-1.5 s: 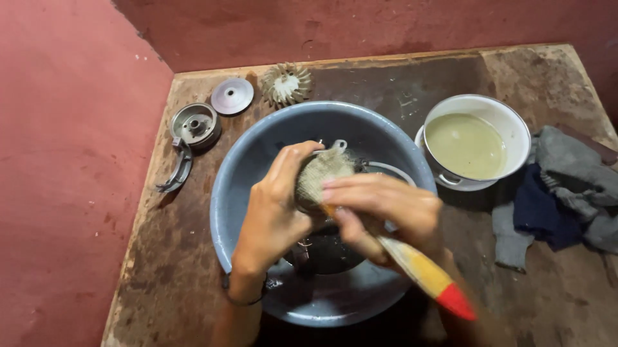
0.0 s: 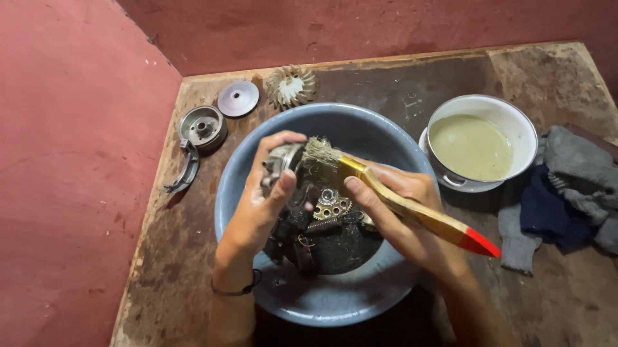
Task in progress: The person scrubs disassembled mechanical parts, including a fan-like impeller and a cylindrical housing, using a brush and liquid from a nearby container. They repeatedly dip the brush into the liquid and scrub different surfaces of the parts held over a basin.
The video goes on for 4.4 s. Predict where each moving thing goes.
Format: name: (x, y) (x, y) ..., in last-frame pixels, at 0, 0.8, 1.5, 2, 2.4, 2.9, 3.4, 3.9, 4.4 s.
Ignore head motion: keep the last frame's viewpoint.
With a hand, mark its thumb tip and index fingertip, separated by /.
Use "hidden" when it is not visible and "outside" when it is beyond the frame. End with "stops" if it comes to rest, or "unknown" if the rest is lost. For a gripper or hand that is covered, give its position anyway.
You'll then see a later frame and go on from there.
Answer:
paintbrush with red-tipped wooden handle: (398, 200) (395, 248) (404, 242) (376, 279) (538, 127) (487, 144) (557, 112) (580, 130) (533, 153)
round grey metal housing: (288, 172) (302, 190) (304, 192) (307, 191) (303, 188) (299, 191) (294, 187) stops
left hand: (291, 174)/(299, 139) (290, 165)/(315, 162) (275, 173)/(318, 165) (276, 170)/(320, 168) (280, 165)/(316, 162) (271, 166)/(314, 163) (265, 164)/(310, 158) (264, 164)/(309, 158) (259, 164)/(305, 155)
right hand: (350, 184)/(339, 161) (336, 233)/(329, 202) (340, 239)/(329, 211) (330, 246)/(329, 213) (507, 130)/(514, 123) (463, 163)/(471, 157) (517, 104)/(499, 107) (558, 106)/(571, 81) (484, 142)/(488, 131)

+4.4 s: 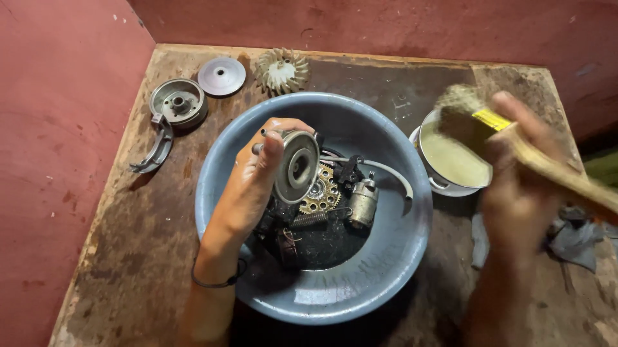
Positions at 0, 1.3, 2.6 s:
paintbrush with red-tipped wooden handle: (531, 156) (427, 225) (433, 249)
round grey metal housing: (294, 166) (306, 176) (307, 179)
left hand: (267, 138)/(308, 137) (271, 145)/(321, 148) (268, 146)/(323, 154)
right hand: (487, 142)/(490, 132) (353, 208)/(350, 177) (360, 234)/(353, 202)

